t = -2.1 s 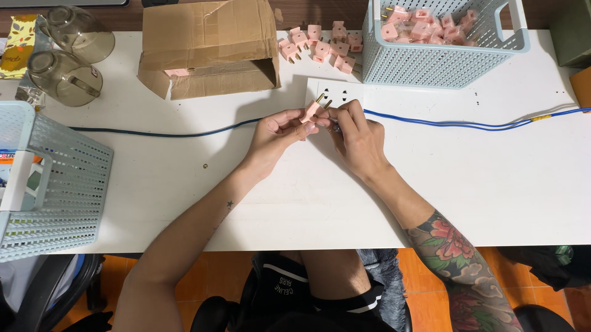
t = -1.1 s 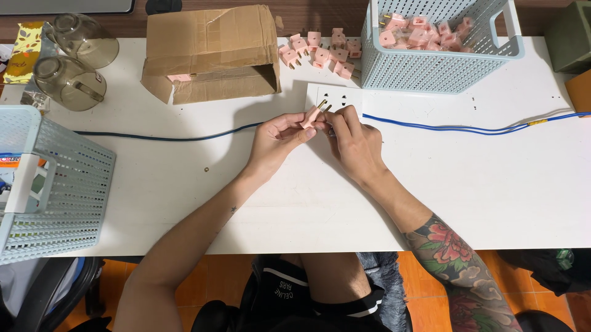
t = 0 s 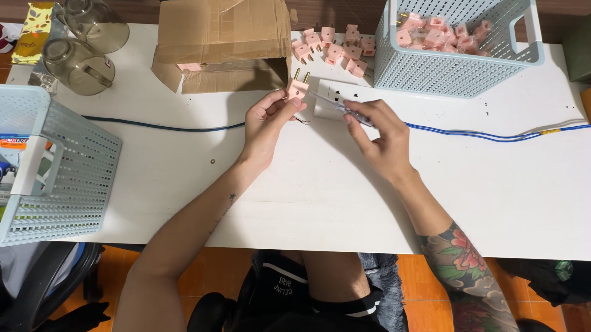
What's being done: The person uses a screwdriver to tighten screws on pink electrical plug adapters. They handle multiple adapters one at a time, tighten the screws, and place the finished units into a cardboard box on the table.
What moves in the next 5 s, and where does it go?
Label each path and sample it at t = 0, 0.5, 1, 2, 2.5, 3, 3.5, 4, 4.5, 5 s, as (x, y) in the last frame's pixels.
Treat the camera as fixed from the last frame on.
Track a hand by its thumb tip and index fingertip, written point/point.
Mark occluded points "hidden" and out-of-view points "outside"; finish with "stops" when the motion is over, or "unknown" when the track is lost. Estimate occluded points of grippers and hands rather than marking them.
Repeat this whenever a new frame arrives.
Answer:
pink two-pin plug adapter: (297, 89) (301, 90) (300, 88) (311, 100) (308, 100) (311, 104) (311, 106) (312, 106) (310, 105) (306, 104)
clear-handled screwdriver: (343, 108) (334, 112) (333, 109) (337, 119) (334, 119) (334, 120) (335, 120) (333, 117) (333, 118) (330, 124)
left hand: (298, 101)/(294, 90) (301, 103)/(296, 90) (294, 99)/(294, 87) (304, 116)/(302, 104) (300, 115)/(299, 105) (301, 116)/(301, 107) (302, 118)/(302, 111) (302, 118)/(302, 114) (301, 117)/(300, 113) (296, 116)/(297, 113)
right hand: (346, 116)/(347, 105) (339, 120)/(336, 113) (345, 118)/(338, 113) (331, 123)/(338, 114) (331, 124)/(333, 118) (331, 125)/(336, 116) (332, 123)/(334, 116) (338, 120)/(330, 117) (333, 123)/(332, 116) (328, 131)/(328, 126)

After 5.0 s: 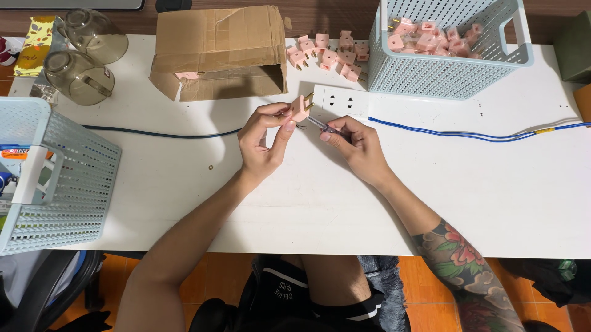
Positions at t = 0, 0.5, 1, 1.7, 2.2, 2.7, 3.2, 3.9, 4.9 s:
pink two-pin plug adapter: (300, 109) (300, 109) (293, 98) (315, 129) (316, 131) (319, 130) (327, 116) (222, 68) hidden
left hand: (290, 121)/(291, 117) (290, 121)/(291, 117) (287, 114)/(276, 102) (303, 131)/(308, 127) (307, 136)/(310, 130) (310, 137)/(312, 126) (285, 108)/(278, 94) (269, 112)/(247, 87) (266, 113)/(249, 92)
right hand: (323, 135)/(323, 130) (324, 135)/(322, 132) (321, 129)/(320, 123) (325, 138)/(321, 113) (315, 138)/(313, 118) (320, 134)/(317, 116) (328, 125)/(332, 109) (223, 69)/(236, 76) (224, 60)/(231, 60)

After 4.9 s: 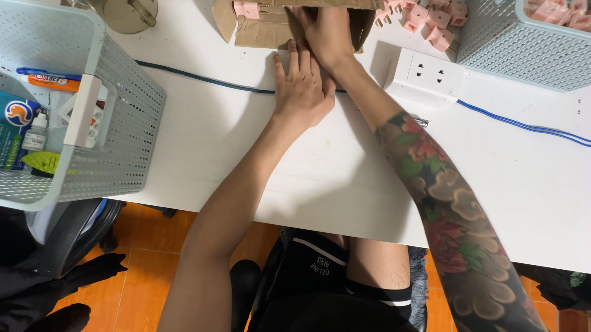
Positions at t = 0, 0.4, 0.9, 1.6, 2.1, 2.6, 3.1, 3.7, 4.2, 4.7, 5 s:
dark blue cable with stripped end: (248, 89) (248, 89) (248, 89) (272, 90) (278, 87) (277, 88) (276, 86) (273, 85) stops
left hand: (329, 78)/(309, 49) (331, 77)/(311, 55) (329, 74)/(319, 38) (392, 110)/(386, 106) (403, 117)/(401, 114) (405, 116)/(405, 112) (402, 109)/(400, 106) stops
right hand: (295, 3)/(303, 5) (285, 8)/(289, 10) (328, 41)/(318, 28) (426, 109)/(427, 99) (419, 116)/(422, 108) (422, 116)/(420, 110) (416, 116)/(424, 108) (412, 118)/(419, 115) (414, 118)/(417, 114) stops

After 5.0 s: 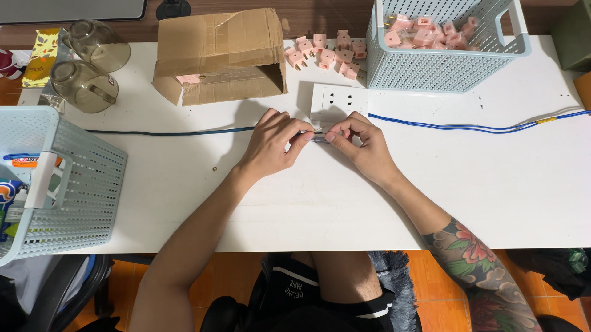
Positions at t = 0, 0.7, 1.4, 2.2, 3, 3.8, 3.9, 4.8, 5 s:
left hand: (311, 134)/(310, 132) (309, 132)/(309, 132) (309, 133)/(309, 133) (309, 132)/(309, 132) (308, 131)/(304, 133) (314, 139)/(306, 141) (314, 139)/(306, 141) (293, 125)/(290, 122) (278, 120)/(283, 121)
right hand: (328, 137)/(330, 132) (326, 138)/(329, 131) (329, 136)/(331, 134) (329, 136)/(329, 133) (325, 139)/(331, 133) (320, 142)/(319, 140) (319, 141)/(319, 140) (346, 99)/(344, 93) (349, 68)/(351, 77)

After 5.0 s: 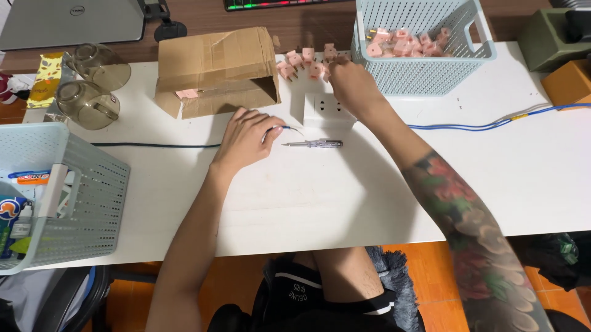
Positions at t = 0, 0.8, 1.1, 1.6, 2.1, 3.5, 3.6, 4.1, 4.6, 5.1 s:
pink two-pin plug adapter: (332, 75) (306, 86) (298, 115) (287, 107) (306, 125) (319, 153) stops
clear-handled screwdriver: (314, 144) (314, 144) (314, 144) (327, 144) (363, 104) (330, 136) stops
left hand: (275, 127)/(280, 128) (286, 118)/(283, 95) (297, 122)/(299, 102) (292, 118)/(283, 98) (314, 135)/(305, 113) (326, 164)/(317, 145) stops
right hand: (338, 77)/(341, 85) (313, 94)/(314, 88) (317, 125)/(318, 104) (336, 149)/(332, 138) (371, 98)/(370, 78) (331, 141)/(331, 124) (332, 141)/(331, 125) (324, 138)/(322, 124) (326, 141)/(320, 131) (333, 136)/(321, 120)

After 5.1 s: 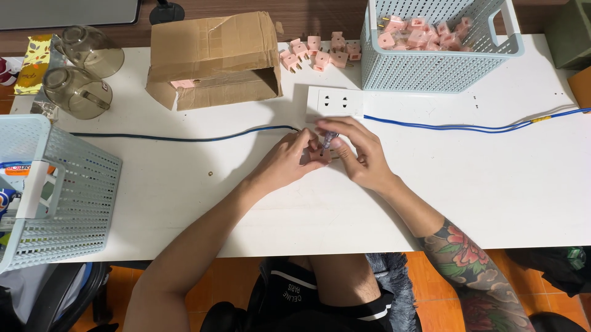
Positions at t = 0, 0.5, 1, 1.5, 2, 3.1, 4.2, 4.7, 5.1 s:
clear-handled screwdriver: (329, 140) (328, 140) (329, 140) (327, 145) (329, 141) (328, 144) (329, 144) (327, 144) (361, 122)
left hand: (322, 166)/(314, 148) (323, 167)/(315, 149) (323, 166)/(314, 147) (325, 164)/(315, 147) (321, 168)/(318, 152) (319, 174)/(312, 160) (323, 172)/(317, 156) stops
right hand: (333, 138)/(320, 121) (330, 140)/(320, 123) (327, 144)/(322, 127) (322, 148)/(317, 132) (334, 137)/(319, 122) (326, 146)/(320, 132) (328, 142)/(317, 123) (320, 149)/(319, 127) (366, 119)/(365, 100)

